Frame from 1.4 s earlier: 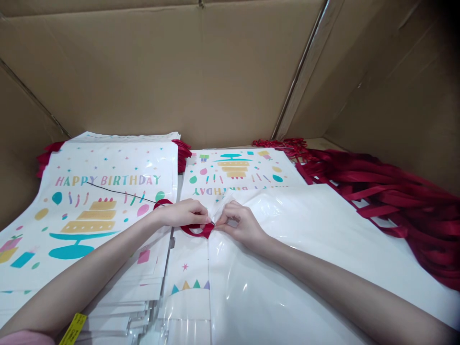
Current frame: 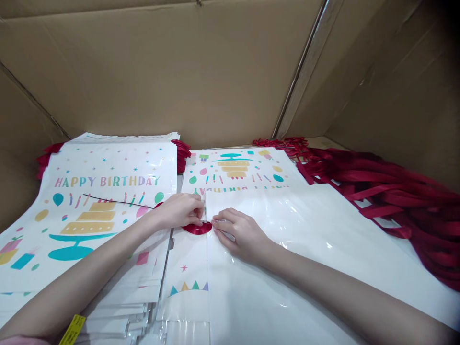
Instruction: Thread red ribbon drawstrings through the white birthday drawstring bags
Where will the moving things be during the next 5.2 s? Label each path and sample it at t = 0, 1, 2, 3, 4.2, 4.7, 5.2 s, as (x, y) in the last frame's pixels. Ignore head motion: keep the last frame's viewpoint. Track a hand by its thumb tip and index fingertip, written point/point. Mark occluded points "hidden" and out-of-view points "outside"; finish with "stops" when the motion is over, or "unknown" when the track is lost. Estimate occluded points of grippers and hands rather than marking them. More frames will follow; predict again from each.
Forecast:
thin black threading wire: (140, 205) (136, 208) (131, 213) (132, 215) (176, 224) (173, 224) hidden
red ribbon drawstring: (195, 228) (187, 226) (182, 224) (178, 220) (181, 225) (167, 224) (169, 226)
white birthday drawstring bag: (295, 264) (297, 264) (299, 265) (302, 298) (297, 302) (282, 301) (269, 299)
left hand: (201, 222)/(197, 221) (191, 219)/(189, 221) (195, 218)/(191, 220) (148, 221)/(155, 210) (180, 222)/(180, 223) (136, 225)/(133, 228) (158, 226)/(161, 226)
right hand: (218, 229)/(212, 229) (215, 240)/(205, 230) (215, 241)/(204, 232) (214, 246)/(201, 236) (205, 245)/(198, 219) unknown

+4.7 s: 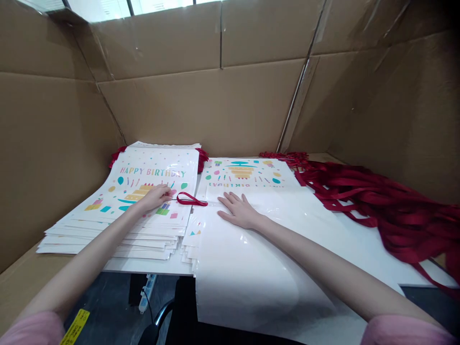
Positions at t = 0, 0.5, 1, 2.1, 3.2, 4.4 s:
red ribbon drawstring: (190, 200) (192, 201) (190, 203) (176, 206) (193, 203) (319, 207)
white birthday drawstring bag: (264, 248) (255, 249) (253, 250) (236, 242) (256, 252) (263, 251)
left hand: (171, 197)/(169, 200) (185, 199)/(186, 201) (186, 198)/(187, 202) (171, 202)/(173, 204) (195, 200)/(196, 196) (214, 217)/(221, 207)

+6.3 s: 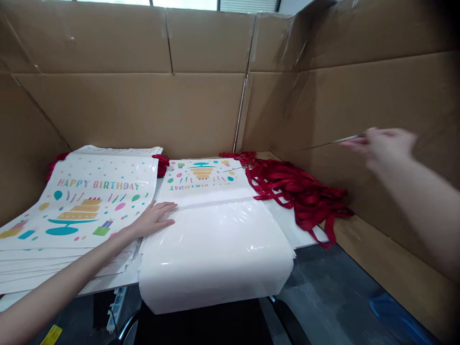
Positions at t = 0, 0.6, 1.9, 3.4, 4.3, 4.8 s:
thin black threading wire: (302, 149) (211, 183) (215, 178) stops
red ribbon drawstring: (259, 198) (210, 203) (211, 201) (211, 201) (211, 199) (257, 191)
left hand: (173, 219)/(177, 206) (160, 208)/(154, 212) (163, 202)/(158, 204) (163, 206)/(156, 201) (166, 197)/(159, 192) (262, 187)/(260, 186)
right hand: (350, 137)/(352, 139) (254, 184)/(259, 183) (266, 196)/(270, 198) (269, 198)/(272, 195) (236, 209)/(233, 197) (294, 184)/(288, 181)

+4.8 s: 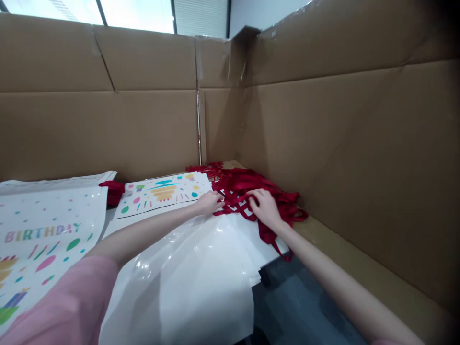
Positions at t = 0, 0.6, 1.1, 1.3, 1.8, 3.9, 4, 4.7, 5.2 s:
red ribbon drawstring: hidden hidden hidden hidden (247, 208) (140, 181) (139, 180) (93, 206) (60, 208)
left hand: (224, 203)/(223, 202) (227, 194)/(228, 190) (276, 207)/(267, 203) (280, 218)/(271, 213) (262, 198)/(258, 199) unknown
right hand: (252, 198)/(247, 195) (285, 199)/(279, 193) (286, 194)/(281, 196) (294, 204)/(283, 196) (285, 198)/(281, 197) (285, 191)/(281, 191) (287, 192)/(283, 192) (190, 215)/(192, 216) (255, 184)/(253, 177)

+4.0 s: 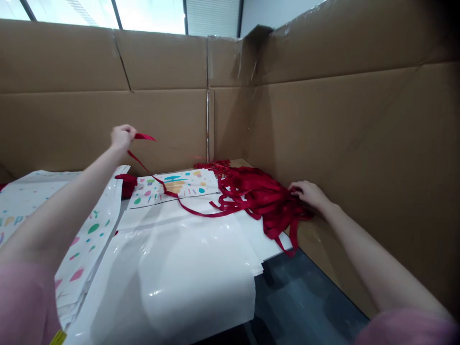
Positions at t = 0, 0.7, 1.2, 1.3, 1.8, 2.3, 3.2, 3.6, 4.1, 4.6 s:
thin black threading wire: (175, 199) (175, 199) (175, 199) (175, 199) (175, 199) (175, 199) (175, 199) (175, 199) (175, 199) (167, 192)
red ribbon drawstring: (151, 174) (113, 195) (85, 195) (91, 201) (139, 205) (164, 207) (191, 215) (202, 209) (207, 206) (216, 206)
left hand: (123, 137)/(126, 134) (83, 133)/(76, 135) (68, 154)/(63, 157) (91, 157)/(90, 159) (134, 183)/(138, 179) (133, 201)/(141, 193) (141, 220)/(131, 229) (162, 220)/(155, 227) (168, 210)/(164, 215) (161, 192)/(157, 194)
right hand: (294, 192)/(289, 191) (197, 209)/(199, 210) (261, 183)/(259, 176) (236, 192)/(234, 190) (228, 186)/(228, 184) (182, 191)/(194, 200) (204, 241)/(196, 227) (168, 208)/(163, 202) (167, 204)/(170, 215) (184, 206)/(186, 208)

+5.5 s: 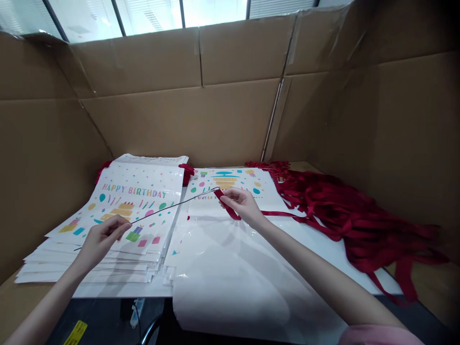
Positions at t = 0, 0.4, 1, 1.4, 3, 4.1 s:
thin black threading wire: (147, 216) (148, 218) (154, 224) (144, 220) (6, 277) (137, 193)
red ribbon drawstring: (267, 213) (267, 213) (265, 215) (261, 225) (210, 226) (161, 249)
white birthday drawstring bag: (248, 261) (248, 261) (248, 261) (248, 261) (248, 261) (234, 246)
left hand: (131, 226)/(127, 231) (134, 227)/(130, 233) (141, 231)/(136, 237) (206, 198)/(207, 200) (103, 304)/(106, 322) (185, 214)/(178, 218)
right hand: (221, 197)/(221, 199) (220, 197)/(220, 199) (218, 198)/(218, 204) (205, 202)/(210, 209) (221, 168)/(233, 179) (183, 210)/(185, 213)

